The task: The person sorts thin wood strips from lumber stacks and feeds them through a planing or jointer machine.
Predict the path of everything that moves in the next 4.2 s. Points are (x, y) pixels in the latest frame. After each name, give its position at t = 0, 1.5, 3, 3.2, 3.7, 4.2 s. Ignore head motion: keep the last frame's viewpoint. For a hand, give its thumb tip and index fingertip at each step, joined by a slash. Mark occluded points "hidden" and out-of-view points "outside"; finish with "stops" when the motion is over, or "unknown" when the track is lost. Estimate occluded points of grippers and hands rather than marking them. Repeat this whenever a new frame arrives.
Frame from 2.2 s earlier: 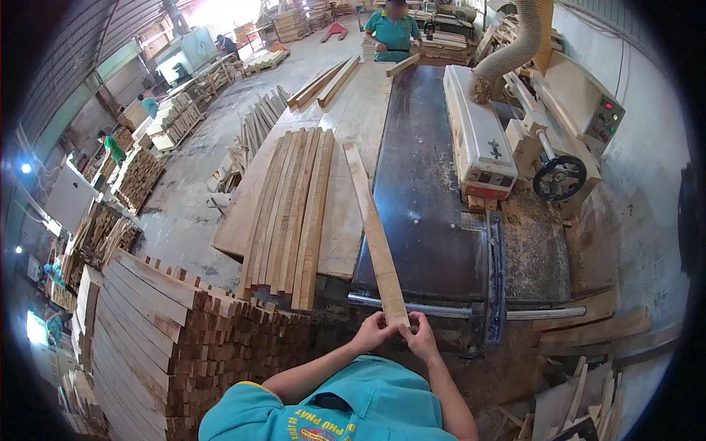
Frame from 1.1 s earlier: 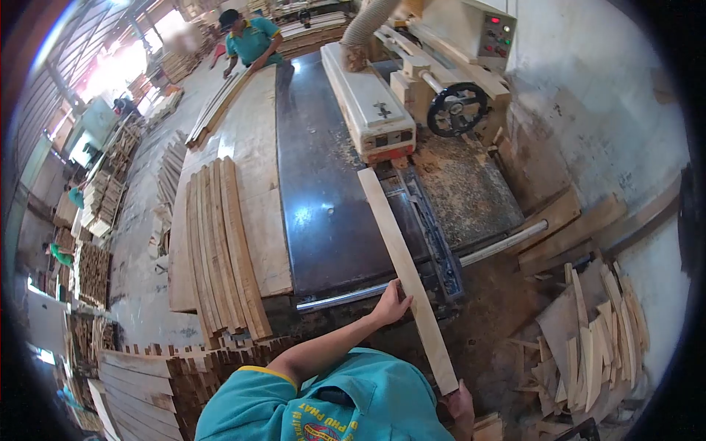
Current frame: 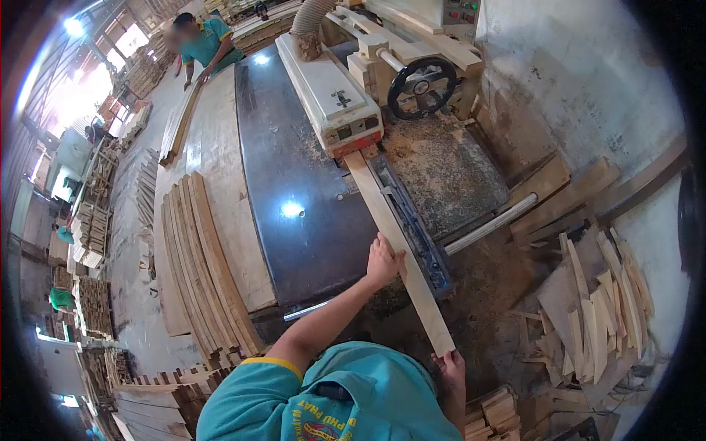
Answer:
long pale wood strip: (397, 245) (169, 115) (169, 115) (169, 115) hidden hidden
long pale wood strip: (218, 265) (218, 269) (320, 271) (350, 280) (403, 270) (402, 258)
left hand: (403, 252)/(380, 233) (254, 355)/(261, 346) (329, 298)/(316, 285) (370, 305)/(349, 282) (415, 305)/(399, 277) (419, 284)/(395, 261)
right hand: (447, 350)/(443, 345) (378, 289)/(368, 307) (426, 340)/(409, 344) (449, 361)/(432, 365) (458, 382)/(452, 381) (456, 369)/(452, 369)

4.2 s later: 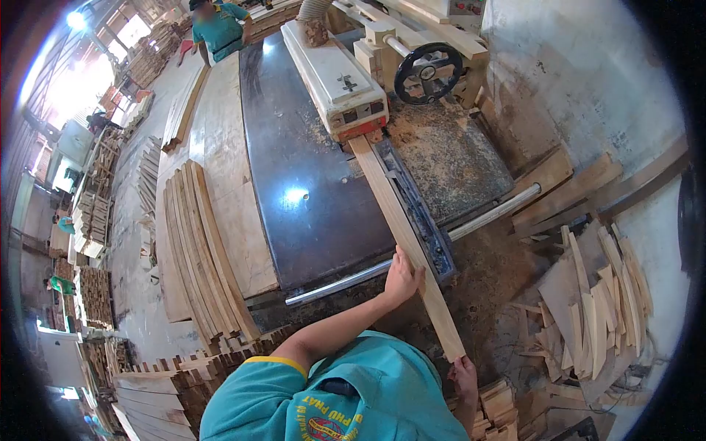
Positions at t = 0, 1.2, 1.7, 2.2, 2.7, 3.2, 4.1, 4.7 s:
long pale wood strip: (406, 240) (371, 182) (355, 164) (355, 164) (355, 164) (355, 164) hidden hidden
long pale wood strip: (218, 251) (218, 251) (218, 251) (234, 250) (272, 255) (348, 267) (408, 238) (392, 206)
left hand: (422, 268)/(399, 244) (365, 204)/(357, 197) (272, 329)/(278, 322) (264, 325)/(271, 321) (327, 324)/(329, 316) (370, 293)/(354, 273) (422, 262)/(399, 241) (395, 207)/(375, 189)
right hand: (458, 357)/(453, 356) (415, 252)/(402, 268) (387, 254)/(378, 273) (365, 288)/(360, 304) (348, 316)/(347, 308) (445, 349)/(442, 342) (459, 349)/(460, 339) (435, 300)/(423, 310)

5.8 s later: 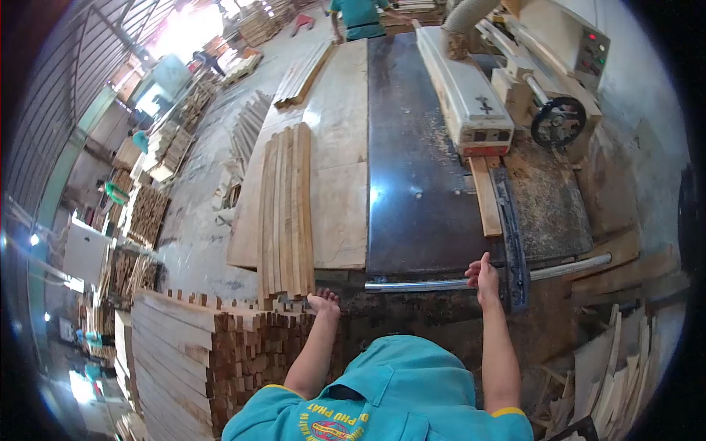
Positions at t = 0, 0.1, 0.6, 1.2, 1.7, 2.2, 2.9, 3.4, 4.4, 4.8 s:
long pale wood strip: (306, 207) (306, 207) (321, 207) (367, 227) (416, 248) (486, 277) (510, 261) (503, 229) (488, 175) (476, 175)
left hand: (313, 289)/(323, 285) (309, 294)/(318, 288) (332, 287)/(342, 286) (411, 320)/(412, 318) (422, 286)/(416, 274) (484, 319)/(480, 290) (503, 296)/(494, 270) (498, 244)/(484, 222) (440, 223)/(439, 219) (316, 289)/(323, 286)
right hand: (487, 252)/(471, 266) (481, 260)/(464, 275) (460, 284)/(447, 299) (414, 309)/(421, 301) (482, 334)/(463, 333) (495, 394)/(489, 388) (501, 380)/(498, 373) (504, 331)/(497, 329) (499, 238)/(485, 249) (489, 211)/(475, 219)

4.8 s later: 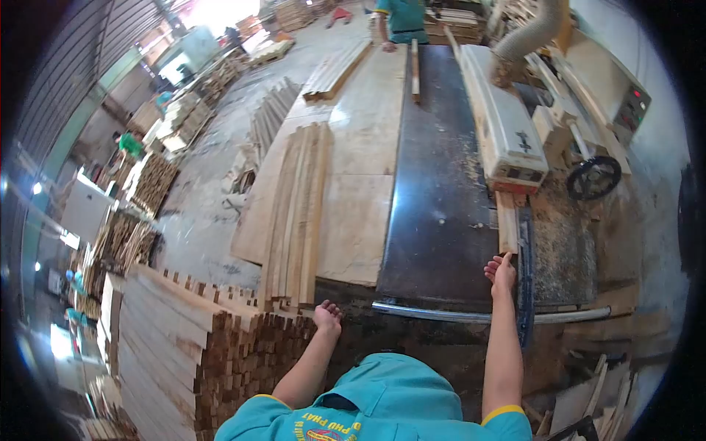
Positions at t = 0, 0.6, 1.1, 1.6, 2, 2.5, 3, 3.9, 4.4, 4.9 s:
long pale wood strip: (506, 215) (438, 44) (438, 44) (438, 44) (438, 44) (438, 44) hidden hidden hidden hidden
long pale wood strip: (314, 212) (345, 224) (393, 260) (458, 312) (498, 313) (512, 313) (510, 288) (509, 244) (507, 219) (448, 68)
long pale wood strip: (302, 213) (302, 213) (302, 213) (302, 213) (302, 213) (302, 213) (302, 213) (302, 213) (302, 213) (321, 217)
left hand: (323, 300)/(330, 298) (352, 308)/(354, 304) (408, 333)/(411, 327) (463, 346)/(450, 316) (493, 345)/(489, 315) (506, 341)/(501, 312) (510, 300)/(501, 273) (505, 236)/(495, 220) (332, 289)/(335, 285) (319, 297)/(330, 296)
right hand: (511, 252)/(494, 257) (459, 312)/(445, 319) (439, 348)/(441, 342) (476, 419)/(478, 414) (471, 427)/(472, 423) (481, 428)/(487, 421) (492, 394)/(497, 387) (510, 316)/(494, 323) (514, 274)/(498, 278) (476, 302)/(461, 309)

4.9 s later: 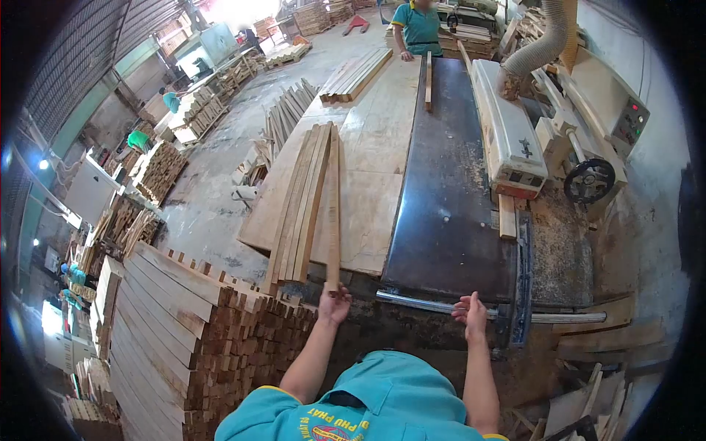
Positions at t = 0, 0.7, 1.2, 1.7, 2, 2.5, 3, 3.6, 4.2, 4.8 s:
long pale wood strip: (333, 207) (397, 236) (464, 283) (523, 312) (531, 306) (533, 273) (534, 241) (529, 209) (465, 63) (465, 63)
long pale wood strip: (312, 202) (312, 202) (312, 202) (312, 202) (312, 202) (312, 202) (312, 202) (312, 202) (312, 202) (352, 211)
left hand: (326, 281)/(337, 280) (422, 321)/(419, 312) (457, 305)/(445, 287) (497, 335)/(501, 313) (506, 328)/(500, 305) (510, 285)/(501, 262) (511, 243)/(503, 231) (465, 249)/(459, 243) (296, 289)/(307, 281) (358, 289)/(364, 286)
right hand: (477, 292)/(462, 299) (445, 316)/(430, 315) (486, 388)/(471, 381) (474, 424)/(475, 418) (480, 419)/(478, 414) (491, 378)/(489, 375) (503, 335)/(488, 341) (510, 283)/(497, 289) (498, 269)/(483, 276) (459, 307)/(448, 312)

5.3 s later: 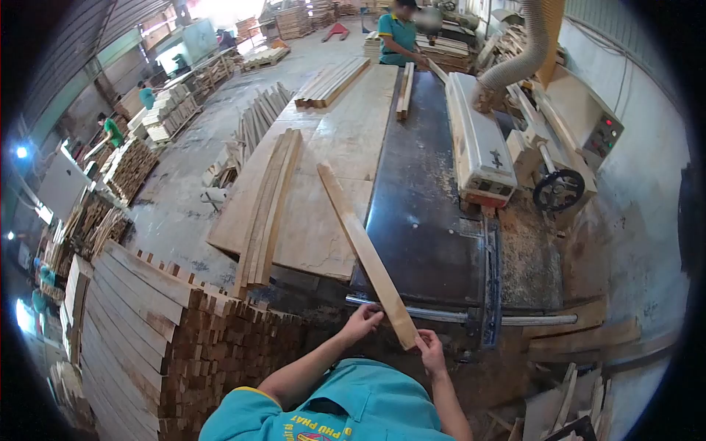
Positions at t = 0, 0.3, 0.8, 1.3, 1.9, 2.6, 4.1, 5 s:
long pale wood strip: (366, 254) (406, 296) (476, 310) (494, 298) (494, 262) (490, 232) (428, 72) (428, 72)
long pale wood strip: (276, 205) (276, 205) (276, 205) (276, 205) (276, 205) (276, 205) (347, 239) (440, 301)
left hand: (382, 314)/(378, 305) (412, 313)/(401, 295) (460, 336)/(459, 310) (480, 321)/(471, 296) (482, 264)/(472, 242) (451, 246)/(446, 238) (380, 326)/(376, 325) (445, 329)/(442, 308)
right hand: (417, 338)/(417, 333) (459, 390)/(457, 385) (445, 425)/(445, 420) (462, 411)/(465, 405) (470, 356)/(454, 362) (479, 298)/(463, 303) (389, 322)/(389, 316) (458, 408)/(443, 403)

